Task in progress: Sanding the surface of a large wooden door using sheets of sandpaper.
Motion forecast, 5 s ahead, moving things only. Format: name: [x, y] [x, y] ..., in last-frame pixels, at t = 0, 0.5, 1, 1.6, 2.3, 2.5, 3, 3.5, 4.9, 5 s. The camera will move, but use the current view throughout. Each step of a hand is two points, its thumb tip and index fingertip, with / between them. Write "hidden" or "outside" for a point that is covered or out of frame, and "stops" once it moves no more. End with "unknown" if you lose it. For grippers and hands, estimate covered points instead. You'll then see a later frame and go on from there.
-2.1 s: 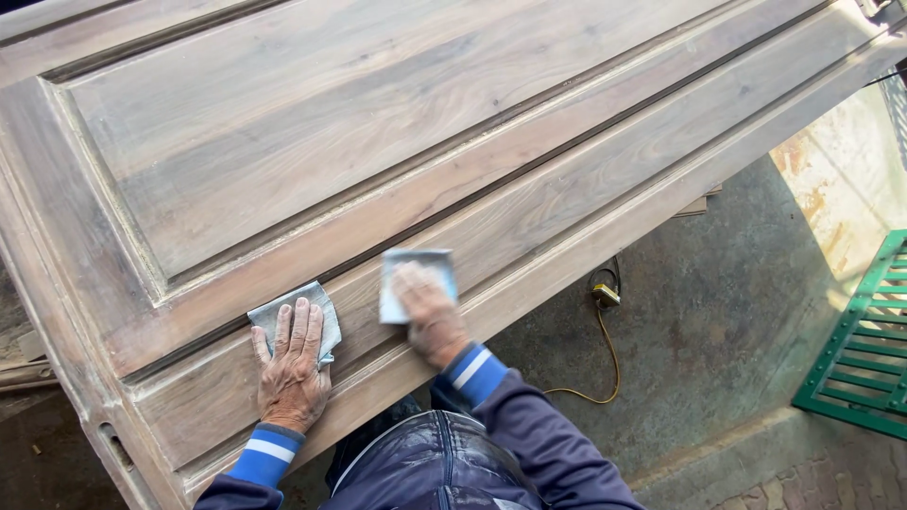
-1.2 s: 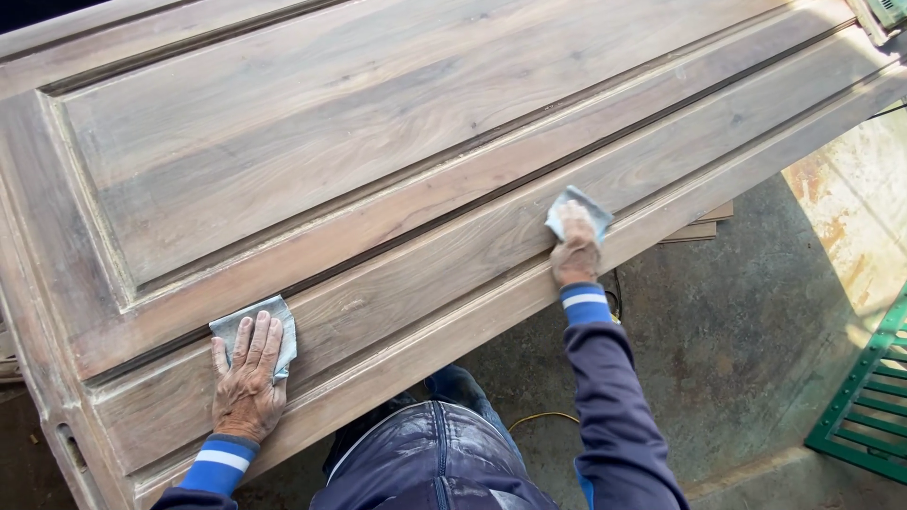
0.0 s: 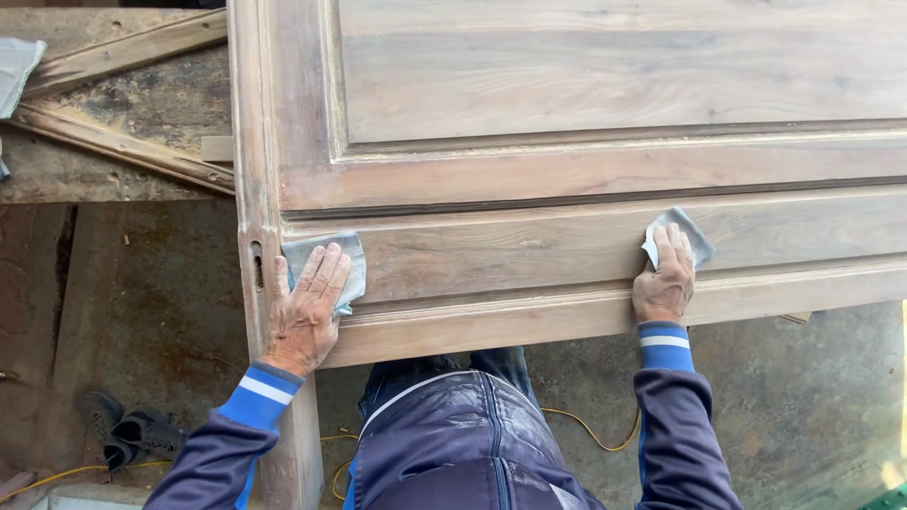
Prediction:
folded grey-blue sandpaper sheet: [325, 268] [325, 272] [317, 266] [319, 260] [349, 245] [532, 243] [346, 318] [457, 307] [498, 301] [358, 311]
folded grey-blue sandpaper sheet: [677, 241] [587, 259] [565, 276] [640, 264] [741, 255] [723, 255] [766, 261] [758, 257] stops
left hand: [338, 304]/[349, 258] [335, 308]/[349, 262] [327, 304]/[337, 257] [333, 296]/[340, 254] [363, 279]/[373, 234] [533, 277]/[550, 237] [361, 330]/[367, 303] [491, 323]/[466, 303] [521, 315]/[500, 302] [374, 311]/[374, 314]
right hand: [644, 254]/[648, 226] [579, 280]/[561, 251] [552, 309]/[543, 272] [603, 287]/[599, 259] [714, 265]/[719, 238] [706, 282]/[708, 242] [752, 278]/[749, 260] [745, 276]/[739, 255] stops

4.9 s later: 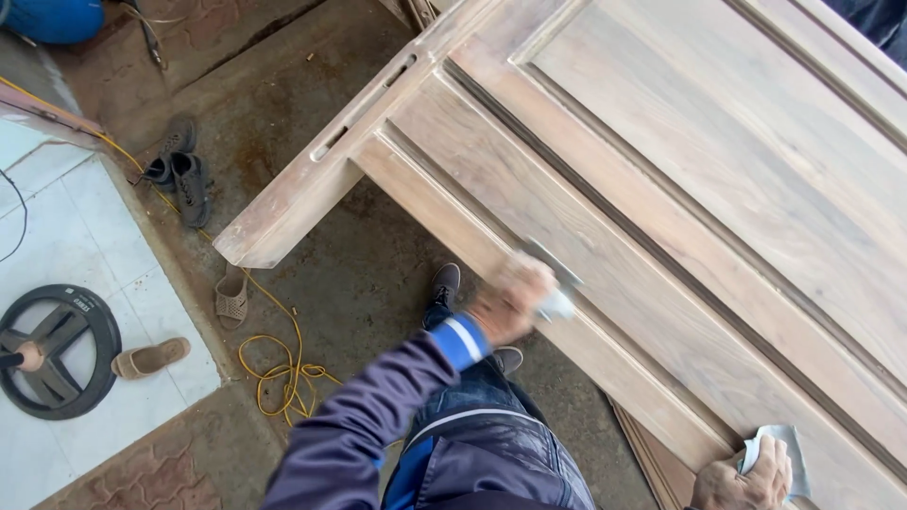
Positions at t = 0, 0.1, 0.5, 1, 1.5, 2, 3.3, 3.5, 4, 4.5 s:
folded grey-blue sandpaper sheet: [543, 278] [443, 191] [523, 258] [512, 252] [636, 367] [746, 468] outside [771, 493] outside [602, 274]
folded grey-blue sandpaper sheet: [775, 460] [777, 454] [767, 450] [766, 446] outside outside outside outside outside [779, 425]
left hand: [549, 306]/[545, 279] [452, 203]/[451, 203] [547, 283]/[534, 268] [510, 269]/[524, 256] [620, 370]/[648, 366] [734, 481]/[757, 474] outside [763, 504]/[784, 495] outside [588, 296]/[622, 276]
right hand: [747, 467]/[759, 447] [749, 463]/[761, 444] [740, 454]/[755, 430] [733, 461]/[761, 427] outside/[817, 508] outside outside outside outside [754, 434]/[779, 406]

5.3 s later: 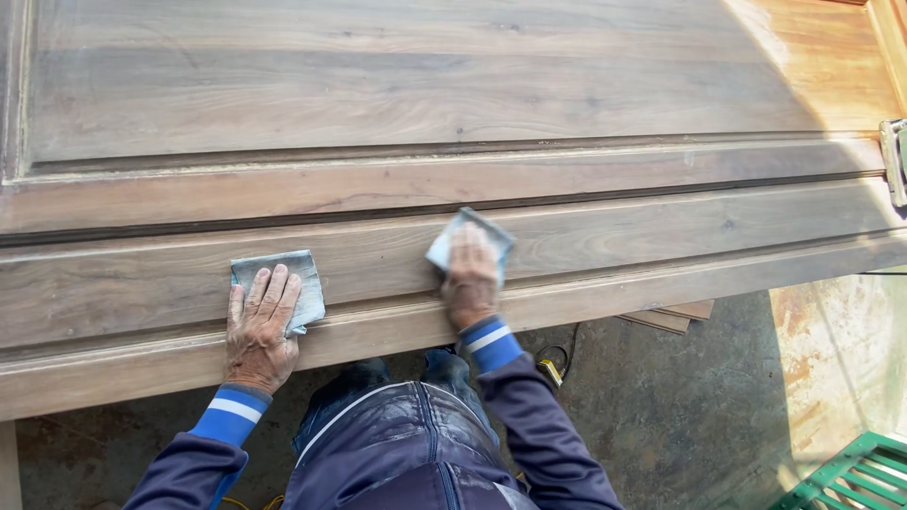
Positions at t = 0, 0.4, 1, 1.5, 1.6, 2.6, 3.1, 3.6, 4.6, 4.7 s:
folded grey-blue sandpaper sheet: [278, 289] [276, 291] [276, 291] [277, 284] [275, 283] [273, 284] [183, 288] [339, 258] [13, 283] outside
folded grey-blue sandpaper sheet: [471, 246] [511, 243] [480, 288] [542, 264] [586, 254] [547, 224] [408, 261] [540, 246] [468, 247] [479, 256]
left hand: [288, 322]/[297, 279] [287, 323]/[296, 282] [286, 322]/[297, 279] [291, 316]/[297, 275] [292, 315]/[296, 275] [284, 317]/[290, 272] [187, 318]/[187, 271] [347, 282]/[324, 238] [62, 302]/[9, 263] [51, 328]/[1, 288]
right hand: [459, 263]/[460, 230] [496, 246]/[508, 224] [486, 292]/[482, 264] [536, 275]/[531, 254] [572, 263]/[576, 242] [539, 244]/[534, 213] [418, 283]/[391, 253] [525, 264]/[527, 233] [463, 267]/[451, 240] [467, 269]/[465, 241]

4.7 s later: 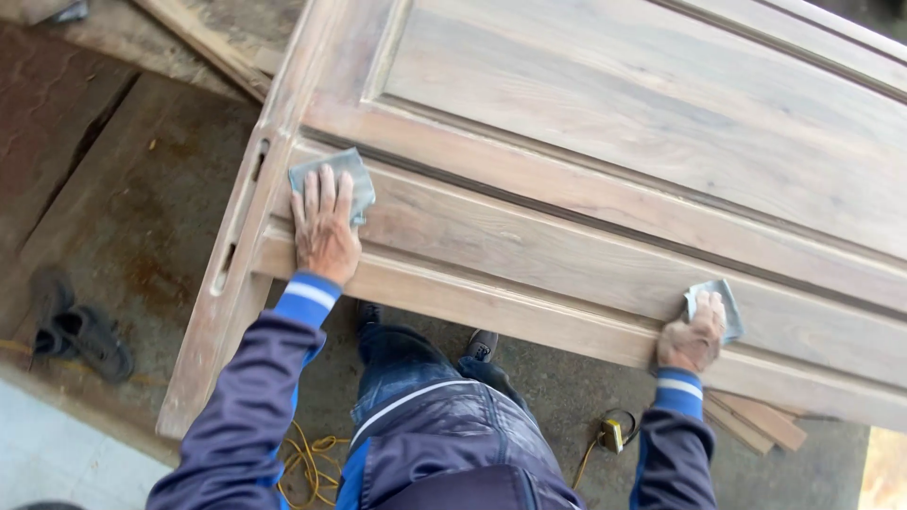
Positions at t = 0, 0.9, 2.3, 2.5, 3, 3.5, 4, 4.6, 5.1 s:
folded grey-blue sandpaper sheet: [333, 186] [332, 197] [288, 205] [284, 204] [287, 205] [280, 214] [366, 179] [373, 223] [342, 210]
folded grey-blue sandpaper sheet: [713, 312] [468, 233] [500, 269] [512, 256] [444, 245] [396, 235] [592, 274] stops
left hand: [353, 220]/[347, 173] [325, 234]/[351, 192] [292, 252]/[305, 200] [288, 252]/[301, 199] [284, 251]/[301, 201] [292, 253]/[295, 203] [385, 209]/[367, 164] [371, 234]/[369, 219] [352, 214]/[342, 204]
right hand: [692, 318]/[702, 292] [473, 246]/[471, 217] [487, 285]/[487, 251] [507, 274]/[499, 242] [445, 263]/[435, 229] [397, 257]/[374, 220] [577, 297]/[574, 263] [576, 288]/[577, 263] [575, 299]/[575, 266]

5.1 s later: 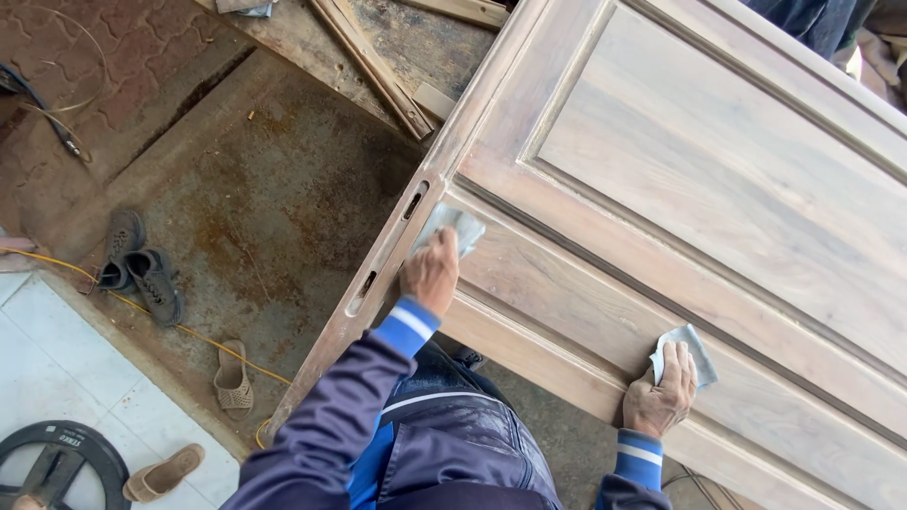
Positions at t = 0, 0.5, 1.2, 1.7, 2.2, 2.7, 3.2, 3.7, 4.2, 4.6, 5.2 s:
folded grey-blue sandpaper sheet: [446, 234] [439, 239] [465, 220] [465, 220] [536, 251] [448, 226] [441, 227] [443, 224] [465, 233] [488, 235] [524, 258]
folded grey-blue sandpaper sheet: [683, 357] [684, 357] [683, 353] [686, 354] [690, 352] [694, 352] [692, 351] [692, 354] [695, 358] [698, 354] [735, 378]
left hand: [455, 240]/[448, 229] [439, 248]/[430, 235] [479, 232]/[469, 226] [467, 226]/[461, 226] [543, 269]/[535, 249] [446, 236]/[439, 219] [442, 231]/[434, 230] [444, 234]/[436, 227] [474, 244]/[463, 229] [490, 248]/[480, 235] [528, 274]/[518, 260]
right hand: [660, 374]/[667, 342] [659, 367]/[667, 343] [660, 366]/[667, 339] [661, 376]/[672, 339] [665, 366]/[675, 336] [669, 368]/[678, 336] [670, 368]/[677, 339] [669, 367]/[678, 338] [665, 377]/[676, 344] [681, 374]/[688, 341] [711, 396]/[721, 365]

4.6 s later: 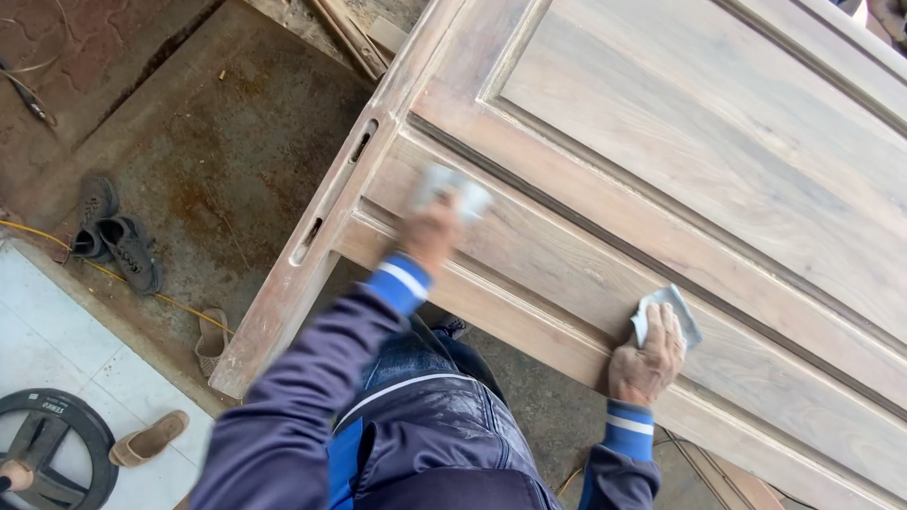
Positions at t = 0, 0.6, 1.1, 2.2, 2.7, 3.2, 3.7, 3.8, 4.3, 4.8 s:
folded grey-blue sandpaper sheet: [452, 195] [490, 220] [611, 307] [395, 159] [596, 298] [532, 213] [407, 155] [399, 150] [553, 239] [563, 244]
folded grey-blue sandpaper sheet: [665, 319] [701, 343] [706, 348] [701, 358] [699, 358] [701, 363] [704, 360] stops
left hand: [455, 209]/[444, 195] [495, 237]/[484, 222] [610, 309]/[601, 296] [396, 164]/[389, 162] [602, 313]/[588, 295] [530, 230]/[526, 208] [412, 168]/[401, 152] [400, 157]/[394, 153] [549, 254]/[546, 234] [561, 248]/[554, 240]
right hand: [648, 339]/[656, 306] [677, 361]/[687, 330] [681, 359]/[690, 331] [677, 370]/[685, 343] [675, 370]/[683, 342] [678, 374]/[686, 347] [679, 370]/[688, 344] stops

